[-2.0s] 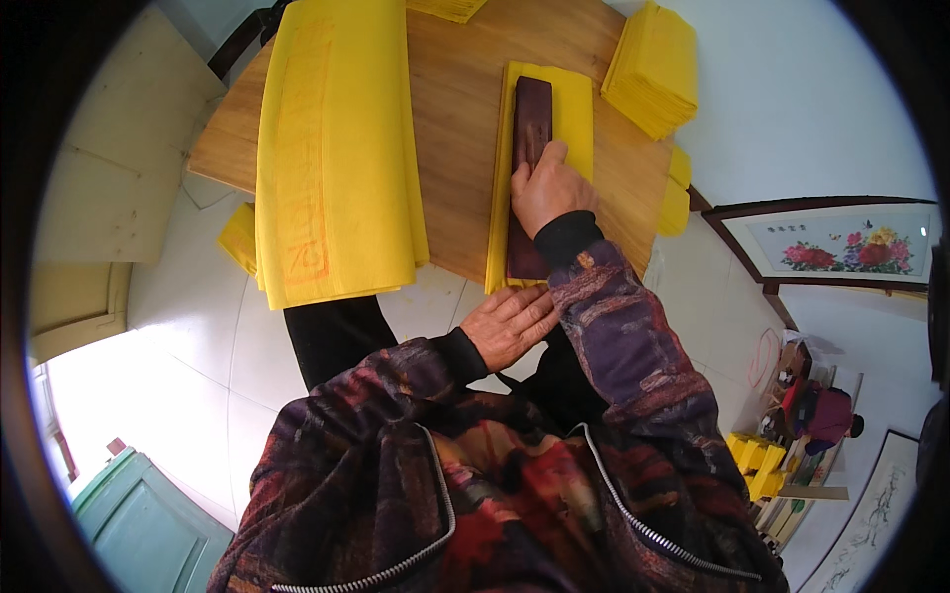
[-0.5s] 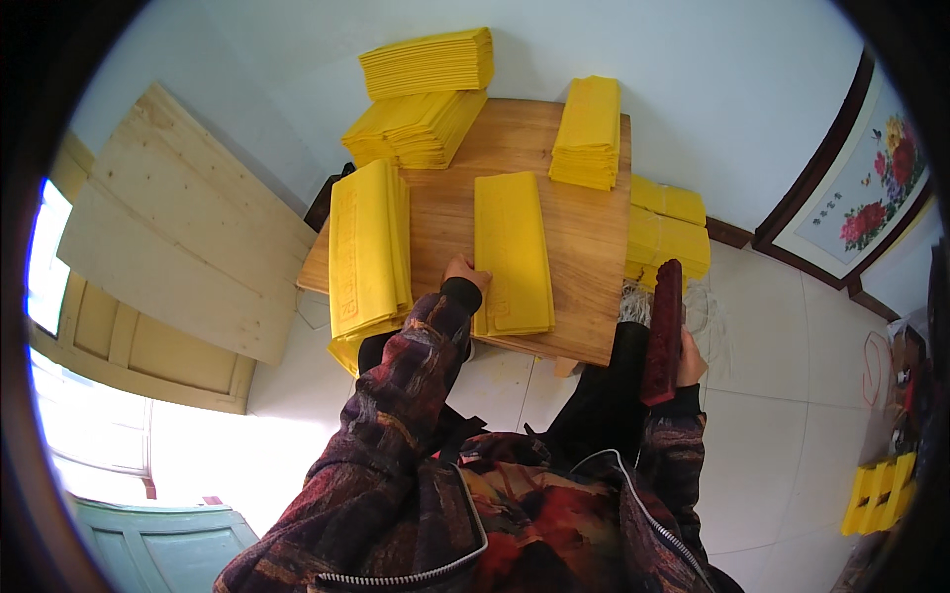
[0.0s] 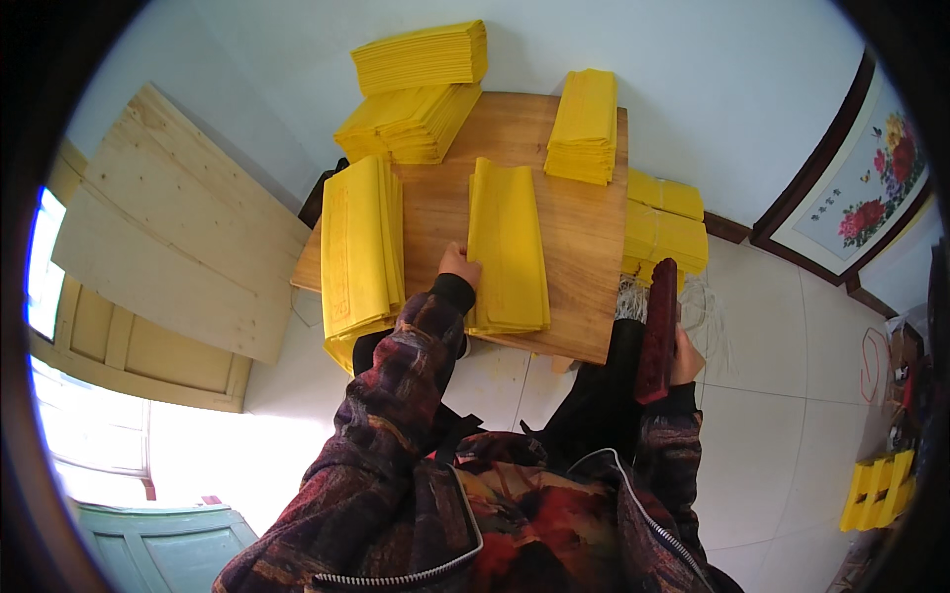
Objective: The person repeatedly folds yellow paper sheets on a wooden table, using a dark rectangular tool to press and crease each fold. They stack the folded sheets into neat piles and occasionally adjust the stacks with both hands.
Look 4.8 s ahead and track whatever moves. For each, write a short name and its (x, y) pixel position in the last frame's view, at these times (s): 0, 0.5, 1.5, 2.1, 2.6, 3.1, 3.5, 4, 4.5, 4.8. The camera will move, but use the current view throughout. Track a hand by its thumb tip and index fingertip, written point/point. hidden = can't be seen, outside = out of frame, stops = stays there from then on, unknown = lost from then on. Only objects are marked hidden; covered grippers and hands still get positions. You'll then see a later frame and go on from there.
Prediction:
dark red wooden stamp block: (656, 332) (657, 324) (517, 240) (505, 247) (504, 248) (507, 248) (505, 243) (640, 295) (630, 315) (630, 316)
folded yellow paper sheet: (506, 248) (478, 215) (355, 250) stops
left hand: (477, 262)/(470, 253) (447, 251)/(446, 225) (322, 323)/(330, 323) (423, 384)/(422, 376) (532, 365)/(539, 342) (535, 363)/(540, 346) (534, 363)/(540, 336) (497, 295)/(484, 269) (487, 274)/(475, 268) (488, 268)/(478, 265)
right hand: (674, 332)/(665, 328) (678, 319)/(661, 304) (515, 229)/(532, 225) (500, 240)/(516, 230) (498, 242)/(515, 233) (502, 241)/(516, 230) (505, 225)/(520, 222) (660, 282)/(642, 272) (654, 305)/(644, 298) (655, 303)/(644, 296)

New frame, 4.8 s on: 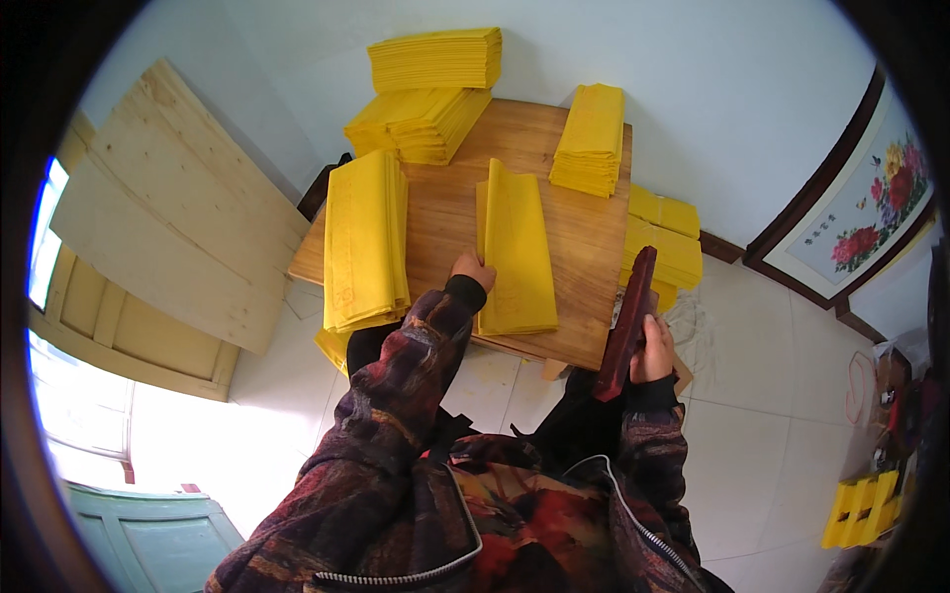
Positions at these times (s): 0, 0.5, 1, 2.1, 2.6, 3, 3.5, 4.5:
dark red wooden stamp block: (626, 325) (624, 309) (538, 245) (496, 249) (499, 248) (503, 250) (602, 245) (677, 430)
folded yellow paper sheet: (517, 249) (493, 256) (458, 330) (469, 336) (466, 334) (470, 335) (471, 319) (499, 257)
left hand: (488, 271)/(478, 267) (470, 291)/(469, 269) (430, 384)/(434, 359) (442, 394)/(442, 371) (442, 388)/(442, 366) (445, 384)/(445, 362) (446, 368)/(450, 339) (457, 275)/(463, 253)
right hand: (652, 313)/(641, 306) (648, 301)/(639, 293) (556, 236)/(566, 240) (513, 249)/(526, 244) (520, 247)/(526, 244) (520, 240)/(529, 237) (627, 233)/(610, 229) (686, 429)/(679, 434)

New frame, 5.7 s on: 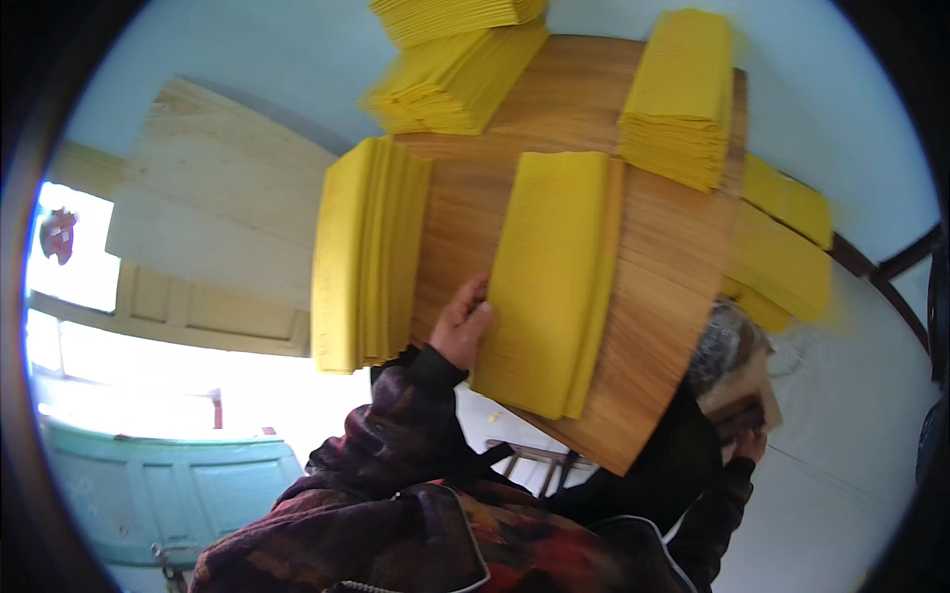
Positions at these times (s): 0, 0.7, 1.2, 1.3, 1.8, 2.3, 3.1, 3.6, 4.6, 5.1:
dark red wooden stamp block: (739, 420) (723, 459) (723, 459) (723, 459) (723, 459) (723, 459) hidden hidden hidden hidden
folded yellow paper sheet: (542, 282) (566, 271) (577, 263) (578, 272) (573, 270) (579, 275) (589, 289) (566, 324) (371, 260) (361, 261)
folded yellow paper sheet: (598, 288) (598, 288) hidden hidden hidden hidden (580, 296) (551, 334) hidden hidden
left hand: (489, 306)/(493, 277) (536, 277)/(533, 268) (542, 275)/(541, 265) (541, 278)/(537, 269) (539, 281)/(533, 271) (536, 282)/(528, 265) (569, 299)/(556, 282) (540, 336)/(531, 305) (336, 266)/(343, 246) (321, 269)/(359, 260)
right hand: (742, 429)/(749, 427) (605, 310)/(623, 304) (613, 299)/(621, 307) (616, 299)/(627, 308) (613, 301)/(625, 305) (624, 301)/(639, 302) (621, 323)/(637, 323) (607, 336)/(601, 317) (385, 259)/(418, 226) (411, 286)/(425, 276)

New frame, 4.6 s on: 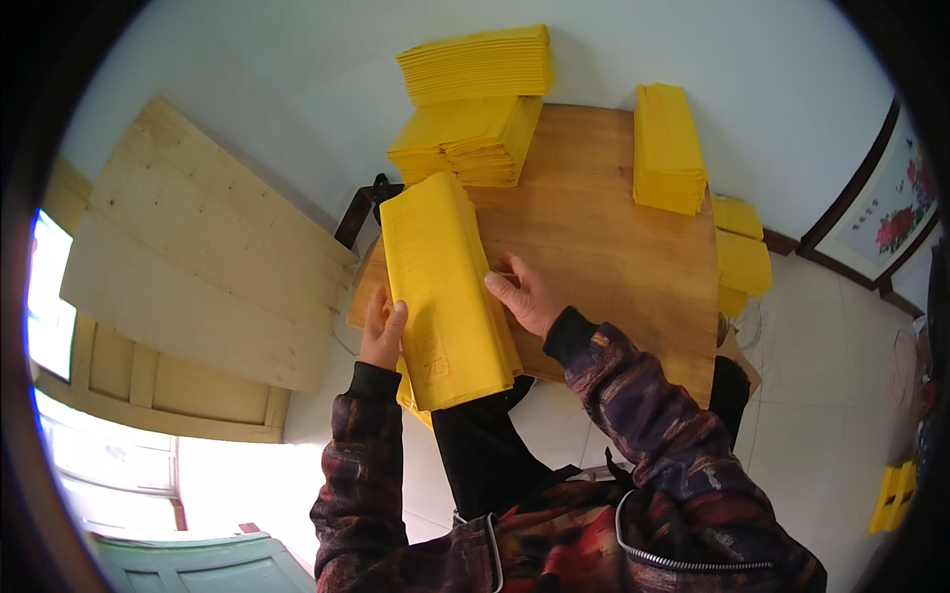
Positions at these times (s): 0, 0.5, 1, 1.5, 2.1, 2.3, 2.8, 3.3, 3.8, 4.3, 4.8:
folded yellow paper sheet: (442, 292) (429, 295) (417, 293) (420, 293) (410, 289) (410, 290) (408, 292) (434, 300) (470, 293) hidden hidden
stack of folded yellow paper: (450, 295) (444, 296) (442, 296) (442, 295) (436, 294) (435, 294) (440, 292) (440, 301) (465, 297) (481, 290) (489, 277)
left hand: (397, 302)/(388, 288) (384, 305)/(412, 300) (385, 306)/(408, 302) (388, 304)/(407, 301) (374, 293)/(397, 292) (378, 296)/(402, 297) (391, 297)/(406, 294) (421, 298)/(415, 278) (412, 266)/(433, 281) (416, 263)/(446, 256) (446, 265)/(449, 244)
right hand: (487, 280)/(490, 258) (490, 311)/(494, 304) (477, 316)/(490, 313) (480, 316)/(503, 298) (452, 317)/(461, 313) (459, 321)/(471, 315) (486, 280)/(492, 279) (428, 307)/(432, 255) (455, 297)/(457, 250) (502, 266)/(501, 235) (526, 256)/(524, 229)

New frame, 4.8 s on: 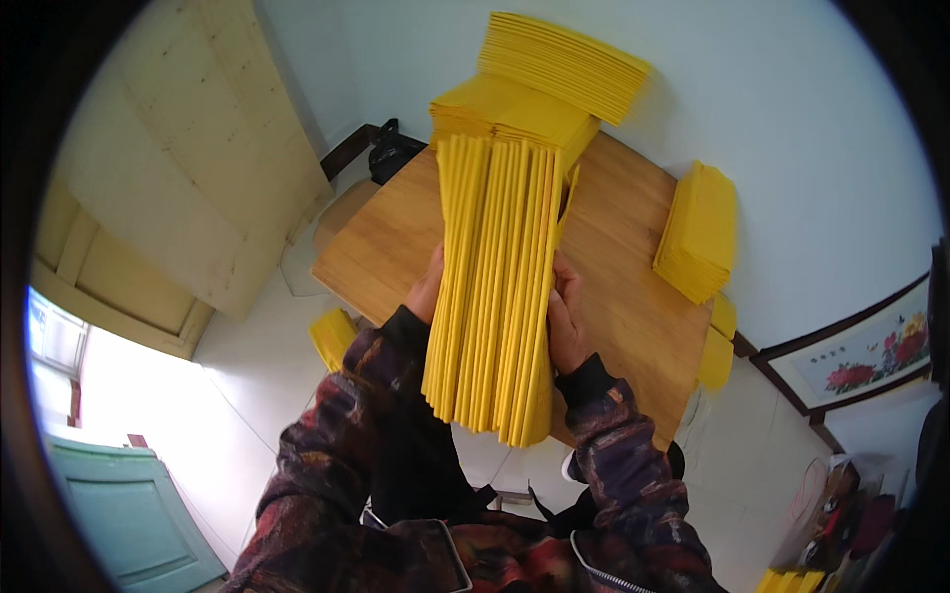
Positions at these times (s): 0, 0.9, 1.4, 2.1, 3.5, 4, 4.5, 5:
stack of folded yellow paper: (496, 288) (560, 256) (596, 253) (597, 276) (546, 343) (538, 358) (541, 347) (552, 340)
left hand: (453, 256)/(461, 232) (463, 228)/(478, 209) (517, 259)/(530, 239) (487, 267)/(512, 249) (498, 304)/(529, 314) (512, 331)/(535, 334) (505, 330)/(525, 330) (503, 309)/(509, 308)
right hand: (551, 287)/(552, 254) (628, 313)/(617, 285) (623, 320)/(614, 294) (623, 338)/(617, 312) (622, 321)/(576, 336) (602, 345)/(573, 351) (608, 335)/(597, 313) (613, 337)/(594, 327)

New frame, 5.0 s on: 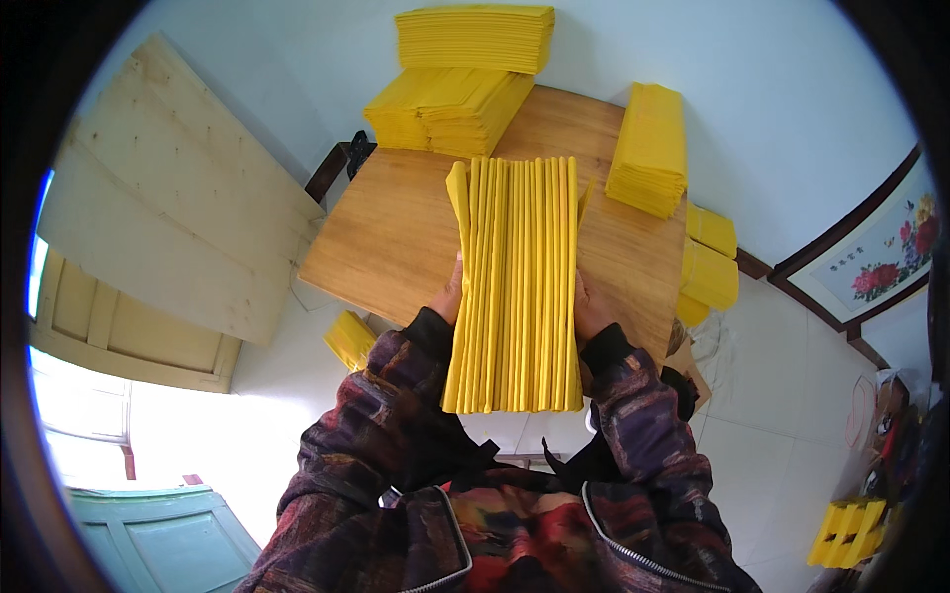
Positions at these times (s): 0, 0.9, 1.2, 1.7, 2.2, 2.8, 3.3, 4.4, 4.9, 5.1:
stack of folded yellow paper: (517, 285) (519, 289) (527, 288) (522, 280) (528, 281) (547, 254) (539, 268) (530, 261) (563, 262) (577, 264)
left hand: (461, 265)/(476, 266) (435, 256)/(471, 238) (460, 252)/(487, 229) (435, 242)/(458, 223) (457, 240)/(486, 225) (471, 230)/(507, 209) (485, 244)/(509, 220) (489, 242)/(509, 219) (527, 239)/(550, 225) (558, 251)/(567, 242)
right hand: (572, 267)/(558, 265) (590, 275)/(577, 257) (585, 264)/(568, 243) (599, 263)/(579, 248) (585, 270)/(565, 262) (607, 233)/(599, 202) (572, 215)/(573, 190) (552, 221)/(566, 189) (589, 229)/(601, 196) (597, 231)/(612, 195)

